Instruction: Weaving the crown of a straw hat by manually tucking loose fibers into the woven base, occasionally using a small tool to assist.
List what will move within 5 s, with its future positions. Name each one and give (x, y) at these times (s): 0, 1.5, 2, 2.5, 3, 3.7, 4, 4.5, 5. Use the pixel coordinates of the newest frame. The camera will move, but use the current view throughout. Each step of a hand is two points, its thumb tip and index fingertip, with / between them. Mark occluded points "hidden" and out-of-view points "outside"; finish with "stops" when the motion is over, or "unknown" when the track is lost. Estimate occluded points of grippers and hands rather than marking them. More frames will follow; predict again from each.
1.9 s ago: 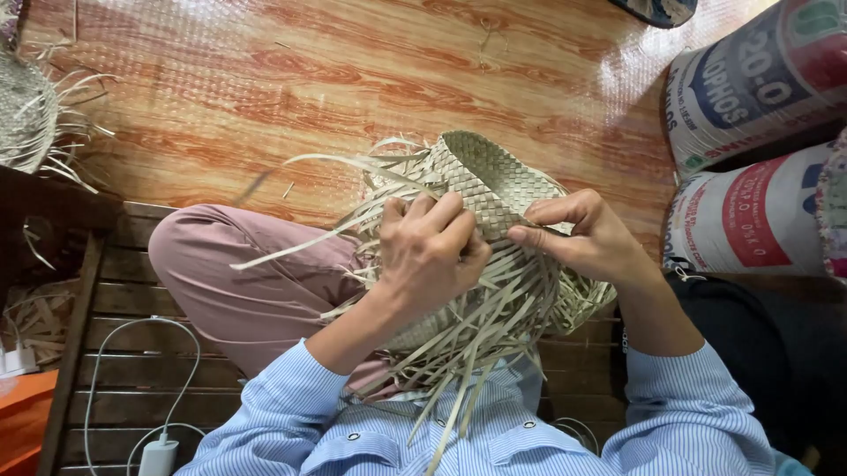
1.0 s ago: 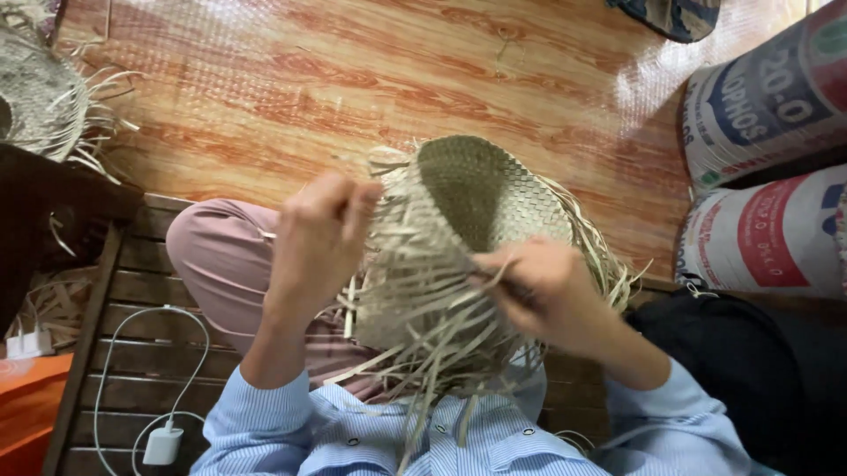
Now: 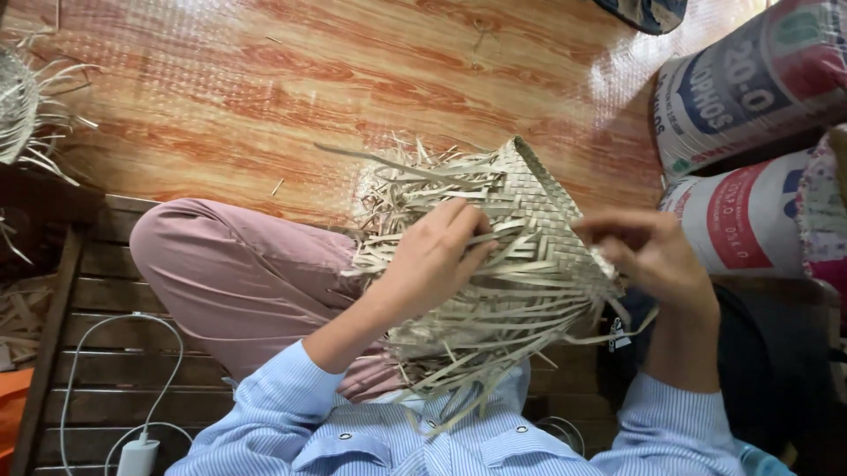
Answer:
woven straw hat crown with loose fibers: (496, 251) (380, 180) (422, 165) (430, 184) (418, 186) (437, 187) (442, 183) (448, 189) (455, 192)
left hand: (491, 246)/(480, 237) (282, 122)/(274, 129) (392, 126)/(384, 124) (417, 125)/(408, 144) (418, 136)/(424, 143) (403, 196)/(396, 185) (423, 204)/(413, 200) (416, 209)/(404, 214) (431, 202)/(430, 198)
right hand: (595, 247)/(577, 227) (433, 191)/(415, 205) (480, 113)/(473, 112) (460, 131)/(459, 132) (466, 164)/(476, 163) (470, 172)/(471, 154) (466, 178)/(468, 165) (469, 189)/(472, 186) (487, 184)/(486, 174)

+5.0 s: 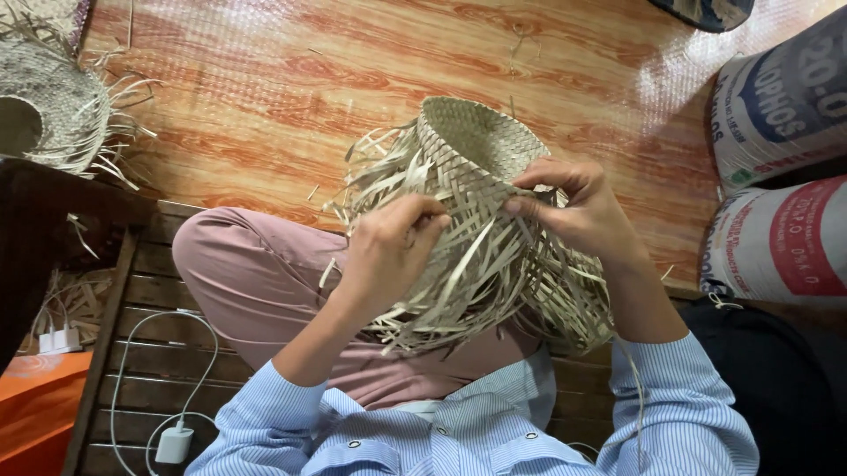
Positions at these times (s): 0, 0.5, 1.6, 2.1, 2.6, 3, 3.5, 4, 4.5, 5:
woven straw hat crown with loose fibers: (468, 214) (467, 216) (469, 224) (466, 225) (468, 231) (466, 233) (474, 237) (468, 237) (473, 240) (479, 245)
left hand: (445, 224)/(444, 219) (448, 220)/(439, 215) (458, 223)/(448, 214) (458, 228)/(468, 209) (453, 214)/(449, 206) (435, 196)/(438, 198) (448, 229)/(445, 220) (458, 228)/(444, 227) (466, 232)/(452, 235) (460, 223)/(465, 212)
right hand: (502, 207)/(501, 197) (506, 210)/(507, 202) (514, 216)/(518, 222) (510, 200)/(499, 190) (517, 201)/(505, 189) (507, 214)/(498, 200) (518, 214)/(510, 202) (506, 221)/(503, 212) (507, 215)/(504, 206) (531, 218)/(526, 207)

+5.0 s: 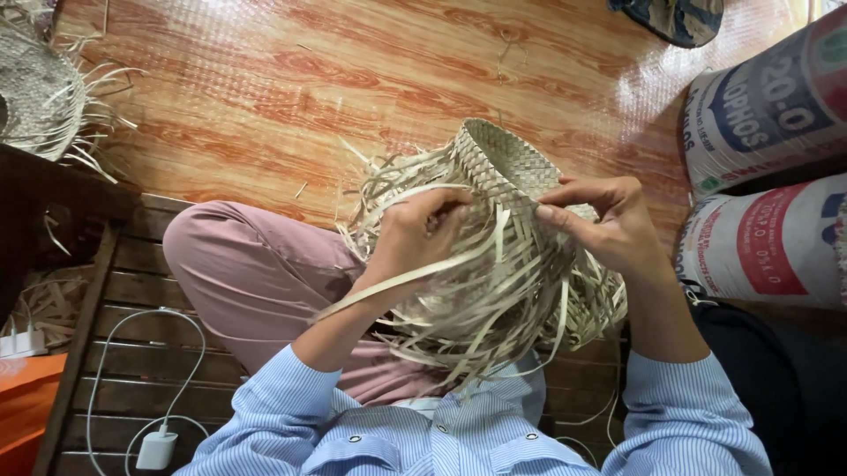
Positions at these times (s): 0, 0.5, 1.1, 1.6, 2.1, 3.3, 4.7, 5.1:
woven straw hat crown with loose fibers: (487, 238) (489, 241) (492, 241) (494, 240) (496, 246) (492, 248) (486, 248) (464, 236)
left hand: (469, 217)/(474, 206) (472, 216)/(463, 217) (480, 226)/(475, 220) (481, 223)/(475, 213) (479, 232)/(480, 213) (467, 238)/(451, 235) (454, 159)/(462, 148) (491, 200)/(489, 199)
right hand: (538, 212)/(533, 201) (542, 218)/(536, 206) (529, 224)/(527, 220) (531, 221)/(529, 219) (543, 218)/(536, 210) (550, 221)/(546, 220) (572, 223)/(575, 203) (497, 220)/(503, 205)

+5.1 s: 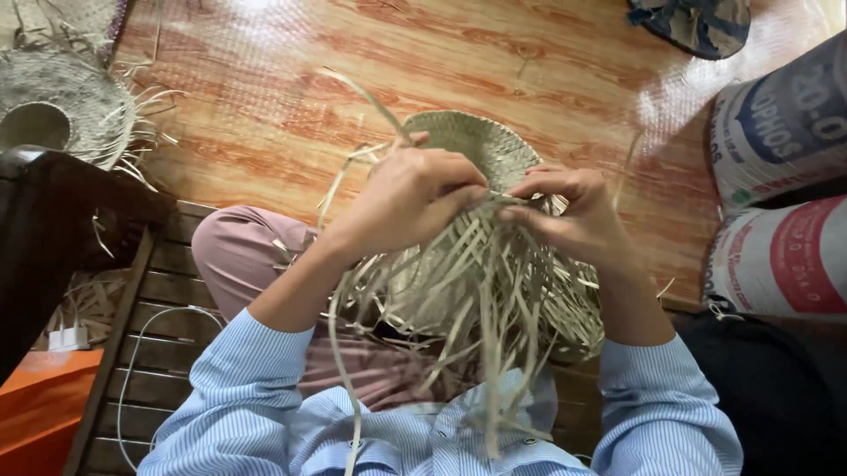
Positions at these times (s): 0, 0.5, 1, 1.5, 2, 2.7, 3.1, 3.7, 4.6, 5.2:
woven straw hat crown with loose fibers: (461, 231) (473, 224) (473, 224) (476, 226) (480, 226) (480, 230) (479, 229) (484, 232) stops
left hand: (483, 195)/(482, 194) (444, 228)/(448, 216) (459, 230)/(450, 223) (465, 219)/(457, 222) (475, 226)/(465, 227) (470, 209)/(467, 207) (471, 209)/(466, 208) (486, 221)/(496, 209) (483, 219)/(475, 214) (484, 206)/(474, 204)
right hand: (494, 217)/(499, 203) (505, 212)/(498, 188) (522, 207)/(516, 190) (516, 207)/(516, 207) (519, 199)/(521, 201) (521, 205)/(522, 195) (529, 203)/(529, 197) (518, 204)/(518, 193) (519, 211)/(519, 200) (527, 211)/(525, 207)

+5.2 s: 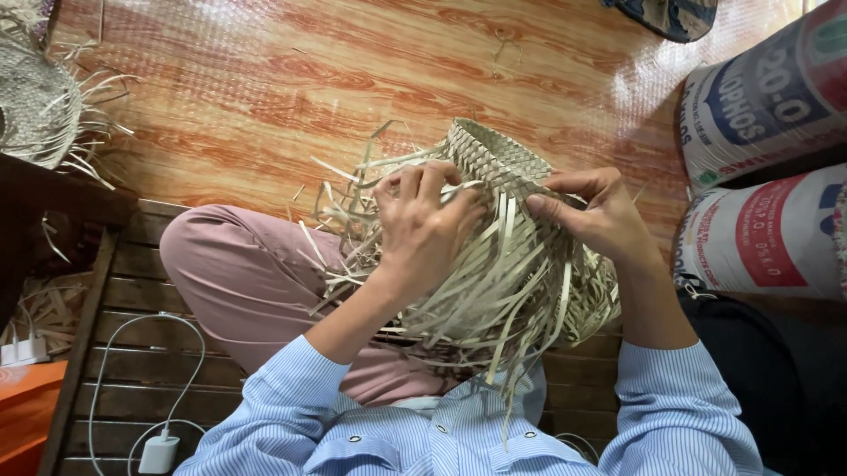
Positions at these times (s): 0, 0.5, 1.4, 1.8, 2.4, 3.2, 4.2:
woven straw hat crown with loose fibers: (484, 233) (484, 236) (489, 233) (490, 237) (490, 238) (475, 250) (451, 244)
left hand: (478, 204)/(468, 202) (472, 214)/(463, 215) (478, 211)/(467, 206) (471, 200)/(469, 211) (479, 204)/(462, 196) (473, 207)/(473, 202) (447, 205)/(446, 169)
right hand: (524, 208)/(521, 204) (521, 214)/(523, 216) (523, 209)/(519, 198) (520, 211)/(518, 205) (528, 218)/(527, 211) (544, 195)/(537, 189) (501, 201)/(498, 197)

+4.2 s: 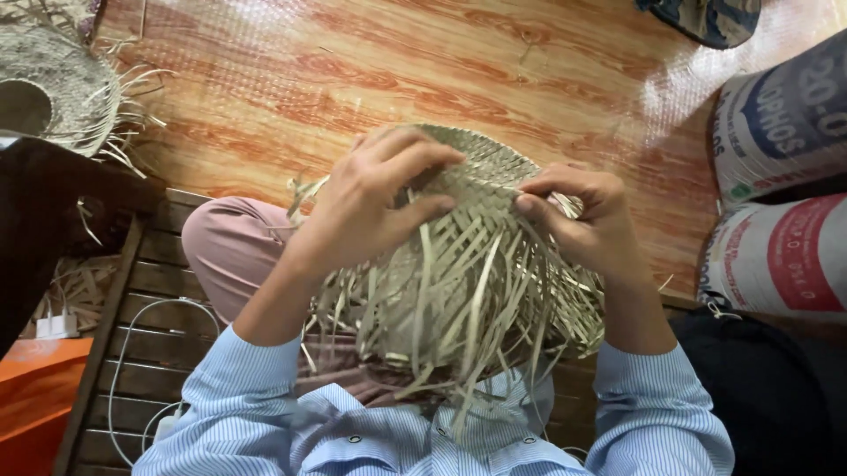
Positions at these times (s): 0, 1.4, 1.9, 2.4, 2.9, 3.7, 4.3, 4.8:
woven straw hat crown with loose fibers: (457, 245) (462, 230) (475, 232) (473, 229) (452, 185) (386, 165) (348, 182) (345, 189)
left hand: (454, 206)/(454, 169) (450, 215)/(442, 212) (474, 233)/(467, 227) (472, 214)/(467, 200) (394, 170)/(372, 143) (340, 122)/(355, 112) (330, 121)/(294, 151) (306, 145)/(290, 167)
right hand: (509, 204)/(507, 200) (495, 210)/(503, 218) (511, 196)/(509, 194) (529, 178)/(514, 185) (396, 254)/(420, 261) (454, 131)/(472, 92) (382, 213)/(373, 208) (411, 226)/(410, 234)

